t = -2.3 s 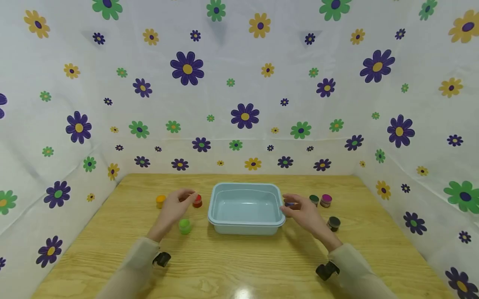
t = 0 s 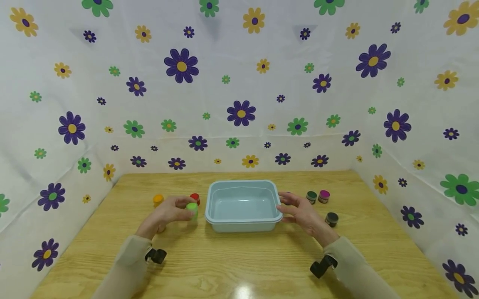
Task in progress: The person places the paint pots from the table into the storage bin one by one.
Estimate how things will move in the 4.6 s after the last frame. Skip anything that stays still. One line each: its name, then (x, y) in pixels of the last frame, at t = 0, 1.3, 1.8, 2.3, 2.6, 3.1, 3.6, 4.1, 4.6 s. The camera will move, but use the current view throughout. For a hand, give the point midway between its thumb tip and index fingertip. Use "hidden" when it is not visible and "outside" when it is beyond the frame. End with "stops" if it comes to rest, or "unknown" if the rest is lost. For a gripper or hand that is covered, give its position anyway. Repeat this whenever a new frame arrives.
lime green paint pot: (192, 210) (225, 191) (238, 192) (251, 195) (256, 195) (258, 195) (260, 197) (260, 201) (262, 201)
left hand: (198, 206) (229, 188) (242, 190) (255, 193) (259, 193) (261, 193) (262, 195) (262, 200) (264, 199)

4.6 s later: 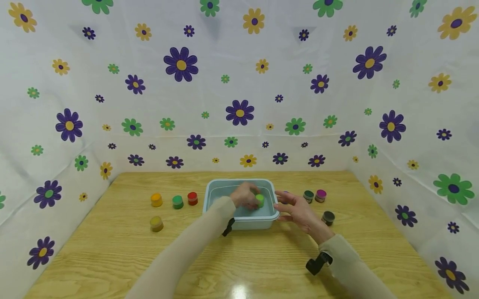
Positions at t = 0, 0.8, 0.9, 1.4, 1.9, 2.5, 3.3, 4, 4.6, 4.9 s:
left hand: (261, 198) (262, 196) (262, 196) (260, 193) (257, 192) (247, 186) (215, 182) (189, 194) (169, 209) (165, 217)

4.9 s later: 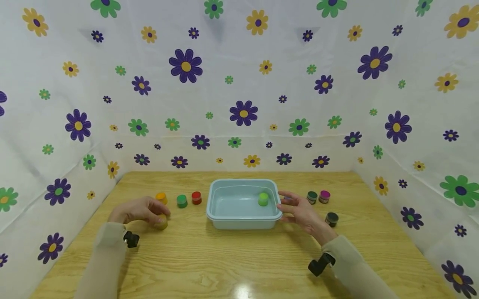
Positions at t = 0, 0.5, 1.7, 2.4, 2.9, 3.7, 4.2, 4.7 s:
ochre paint pot: (161, 222) (161, 221) (180, 202) (198, 192) (211, 187) (239, 196) (252, 202) (258, 205)
left hand: (170, 216) (167, 220) (186, 200) (203, 187) (215, 184) (244, 194) (257, 200) (262, 202)

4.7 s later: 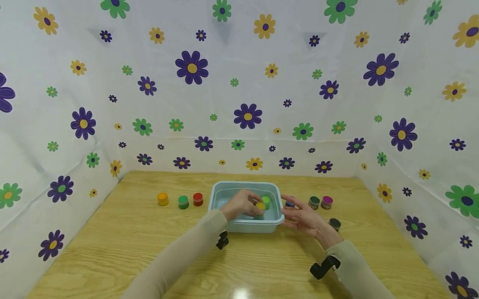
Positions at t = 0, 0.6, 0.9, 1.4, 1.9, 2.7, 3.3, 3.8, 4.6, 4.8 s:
left hand: (264, 206) (265, 209) (265, 209) (265, 208) (264, 207) (255, 197) (240, 189) (219, 185) (204, 189) (204, 190)

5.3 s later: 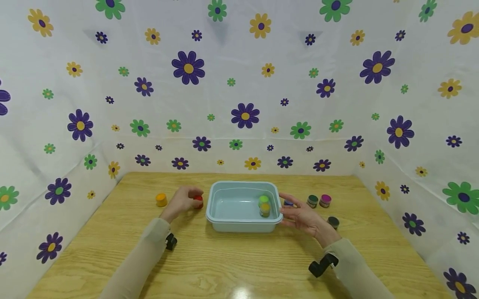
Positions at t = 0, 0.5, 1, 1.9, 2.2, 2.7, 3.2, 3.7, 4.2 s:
red paint pot: (198, 200) (200, 204) (200, 204) (207, 183) (217, 180) (232, 186) (239, 186) (249, 193) (250, 199)
left hand: (204, 195) (206, 203) (206, 201) (214, 180) (223, 179) (237, 183) (245, 185) (253, 192) (253, 200)

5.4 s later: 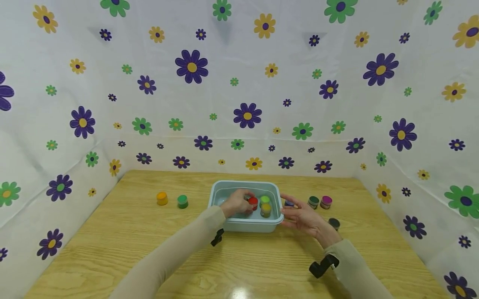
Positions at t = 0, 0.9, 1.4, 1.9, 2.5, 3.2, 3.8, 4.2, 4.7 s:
left hand: (255, 201) (255, 200) (253, 196) (251, 190) (235, 182) (214, 185) (197, 189) (190, 191) (188, 195)

